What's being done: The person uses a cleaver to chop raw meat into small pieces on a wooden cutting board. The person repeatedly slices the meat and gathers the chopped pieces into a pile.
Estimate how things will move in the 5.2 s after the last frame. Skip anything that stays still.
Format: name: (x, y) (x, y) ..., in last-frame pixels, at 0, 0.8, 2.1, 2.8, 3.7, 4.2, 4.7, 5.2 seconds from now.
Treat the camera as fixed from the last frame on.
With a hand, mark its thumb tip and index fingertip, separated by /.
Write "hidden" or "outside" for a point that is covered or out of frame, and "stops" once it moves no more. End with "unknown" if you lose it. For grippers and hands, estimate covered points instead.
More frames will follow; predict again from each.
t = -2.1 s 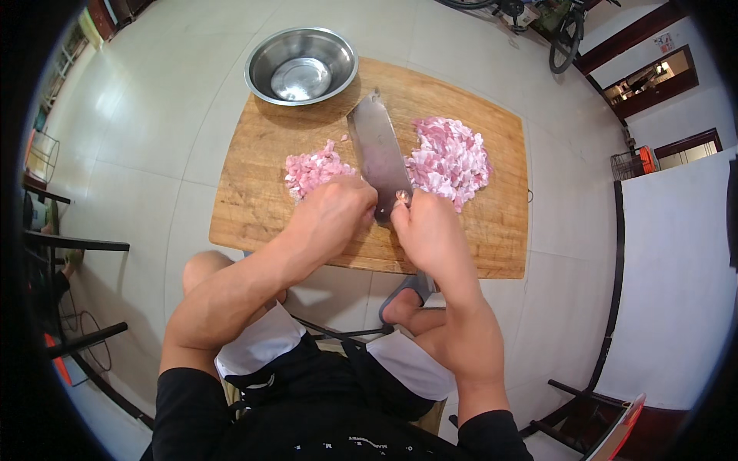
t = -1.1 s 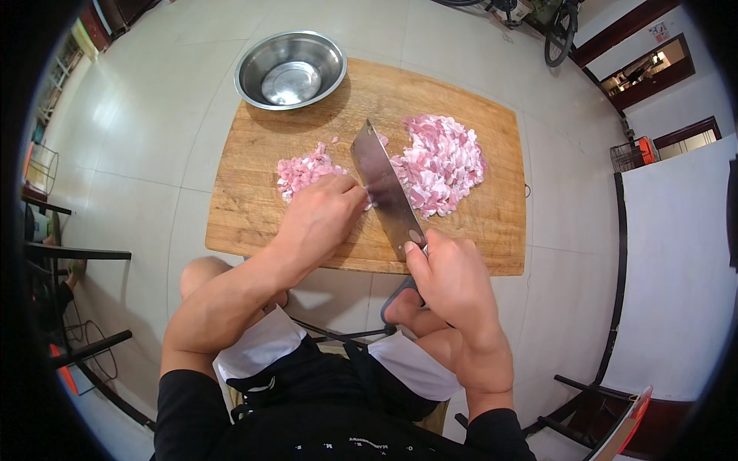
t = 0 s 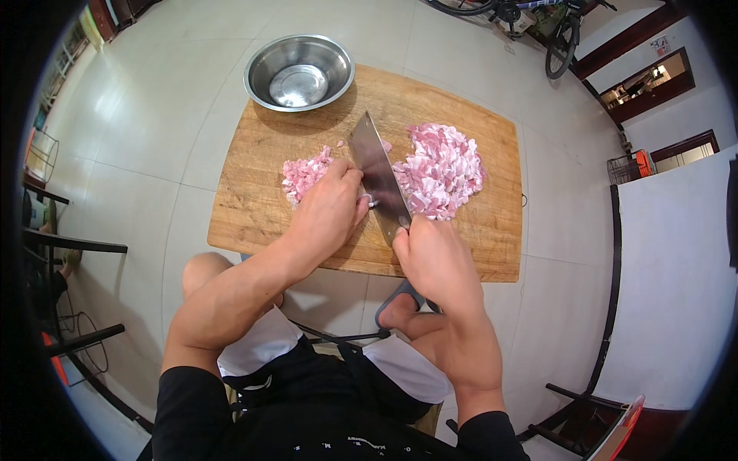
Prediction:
steel cleaver: (381, 179) (373, 159) (378, 173) (395, 162) (373, 176) (397, 153) (379, 198) (378, 202)
left hand: (362, 200)/(359, 178) (364, 200)/(359, 197) (363, 202)/(360, 200) (355, 210)/(357, 202) (361, 211)/(356, 209) stops
right hand: (404, 230)/(413, 242) (395, 208)/(406, 224) (396, 228)/(407, 242) (410, 211)/(415, 226) (396, 226)/(407, 240) (410, 198)/(410, 217) (404, 248)/(415, 261) (402, 253)/(412, 267)

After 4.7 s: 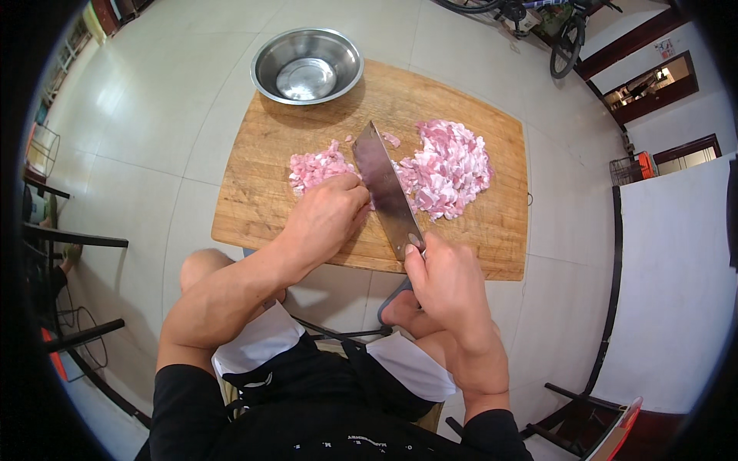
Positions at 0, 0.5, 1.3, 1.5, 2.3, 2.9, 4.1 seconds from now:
steel cleaver: (387, 194) (386, 198) (402, 157) (401, 177) (385, 201) (402, 157) (381, 180)
pile of finely diced meat: (319, 171) (319, 171) (331, 181) (327, 176) (320, 170) stops
left hand: (366, 210)/(361, 205) (365, 208)/(361, 205) (344, 204)/(357, 186) (348, 221)/(361, 204) (363, 215)/(361, 211) (370, 206)/(368, 195) (362, 218)/(363, 212)
right hand: (412, 245)/(423, 258) (410, 250)/(419, 264) (416, 200)/(416, 221) (418, 223)/(425, 239) (411, 256)/(421, 268) (413, 198)/(416, 219) (412, 228)/(418, 241)

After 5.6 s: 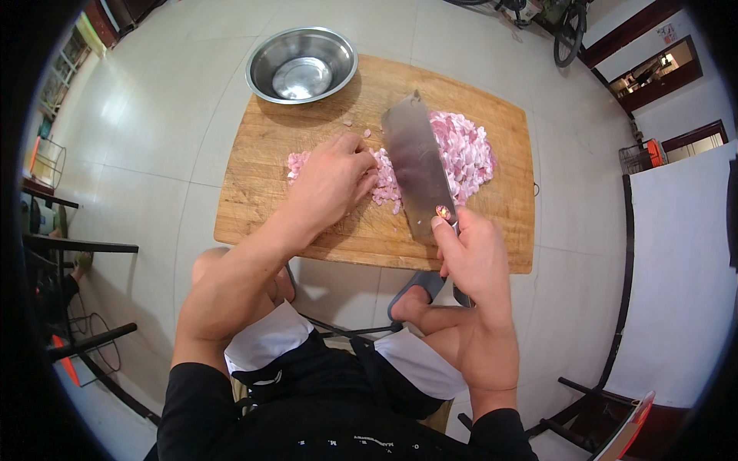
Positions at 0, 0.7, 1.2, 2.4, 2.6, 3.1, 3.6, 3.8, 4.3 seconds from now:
steel cleaver: (419, 169) (402, 179) (396, 196) (395, 177) (418, 181) (440, 169) (419, 180) (399, 194) (394, 195)
pile of finely diced meat: (311, 169) (318, 161) (326, 164) stops
left hand: (370, 178)/(368, 168) (364, 196)/(363, 188) (358, 195)/(359, 189) (365, 196)/(368, 191) (367, 154)/(366, 149) (381, 132)/(379, 129) (369, 195)/(362, 191) (367, 202)/(363, 199) (370, 204)/(367, 202)
right hand: (435, 220)/(445, 240) (425, 231)/(437, 246) (423, 247)/(437, 265) (417, 219)/(422, 237) (437, 224)/(441, 244) (454, 215)/(455, 238) (441, 231)/(451, 250) (427, 246)/(439, 262) (421, 243)/(430, 261)

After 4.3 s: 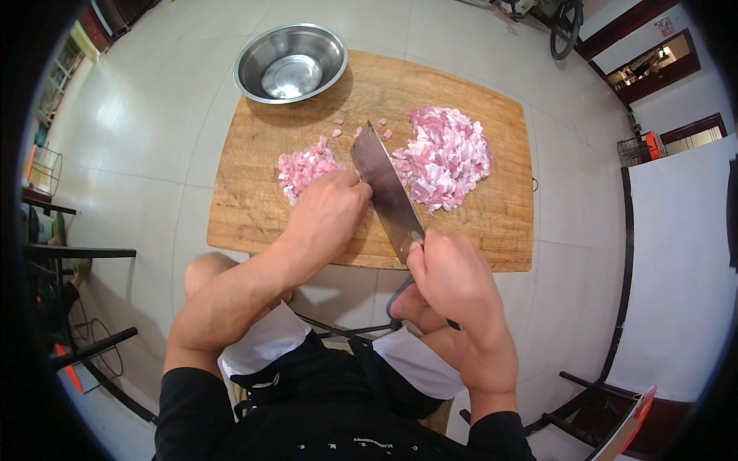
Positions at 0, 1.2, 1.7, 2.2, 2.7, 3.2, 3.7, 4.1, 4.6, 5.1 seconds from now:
steel cleaver: (386, 194) (381, 198) (382, 170) (398, 169) (433, 168) (439, 170) (430, 173) (391, 196) (388, 200) (385, 208)
left hand: (363, 204)/(359, 201) (359, 209)/(355, 205) (362, 218)/(358, 213) (338, 153)/(338, 140) (365, 149)/(371, 124) (387, 157)/(388, 150) (373, 165)/(370, 159) (353, 204)/(347, 195) (356, 212)/(356, 203) (354, 213)/(350, 208)
right hand: (416, 243)/(425, 260) (407, 249)/(421, 263) (400, 213)/(407, 226) (416, 215)/(424, 238) (447, 215)/(452, 235) (451, 216)/(458, 240) (445, 223)/(457, 246) (420, 249)/(432, 266) (416, 259)/(432, 274) (414, 267)/(431, 280)

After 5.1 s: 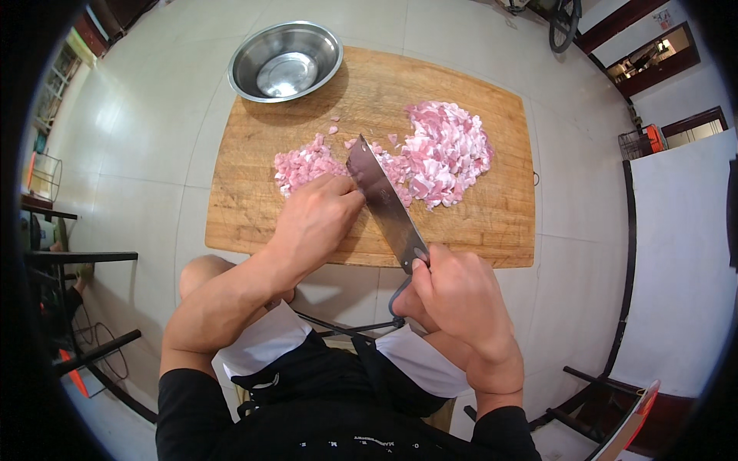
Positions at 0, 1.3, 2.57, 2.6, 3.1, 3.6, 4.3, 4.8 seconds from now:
steel cleaver: (386, 205) (377, 188) (428, 157) (427, 158) (406, 166) (349, 153) (394, 152) (351, 150)
left hand: (355, 211)/(351, 206) (352, 213)/(352, 207) (396, 237)/(384, 220) (397, 236)/(386, 219) (389, 220)/(378, 208) (341, 196)/(329, 189) (353, 203)/(363, 188) (346, 197)/(351, 184)
right hand: (415, 266)/(433, 278) (402, 241)/(417, 255) (443, 205)/(451, 230) (443, 207)/(452, 232) (412, 224)/(426, 237) (361, 210)/(380, 223) (401, 207)/(416, 222) (372, 209)/(385, 216)

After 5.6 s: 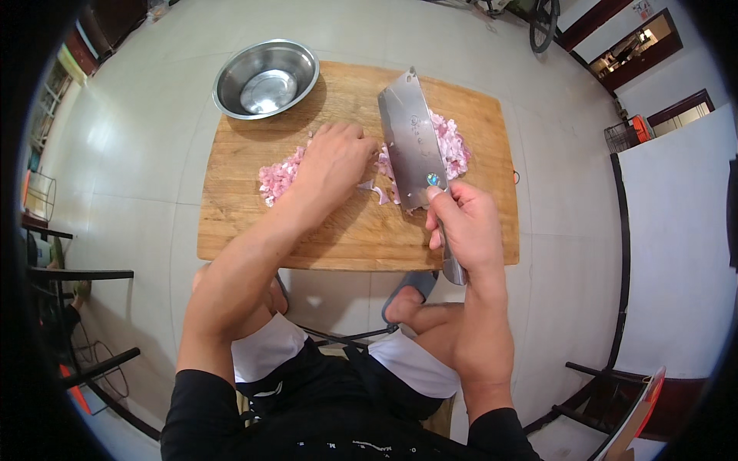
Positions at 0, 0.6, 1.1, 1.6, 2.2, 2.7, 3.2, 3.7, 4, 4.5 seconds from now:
steel cleaver: (413, 143) (413, 145) (414, 147) (389, 176) (384, 182) (389, 197) (373, 163) (379, 177) (382, 194) (371, 155)
small strip of fatty meat: (375, 190) (375, 190) (381, 191) (370, 190) (371, 187) (370, 186) (365, 184) (361, 188) stops
left hand: (362, 155)/(364, 149) (371, 170)/(370, 164) (380, 202)/(383, 191) (359, 201)/(356, 194) (357, 208)/(362, 201) (360, 207)/(359, 202) (363, 210)/(361, 205) (355, 213)/(356, 206) (357, 209)/(354, 206) (361, 223)/(361, 216)
right hand: (429, 187)/(430, 212) (429, 191)/(432, 216) (430, 198)/(433, 221) (413, 232)/(424, 242) (410, 241)/(420, 247) (415, 266)/(429, 264) (397, 231)/(408, 244) (407, 232)/(420, 253) (408, 245)/(425, 264) (389, 200)/(398, 222)

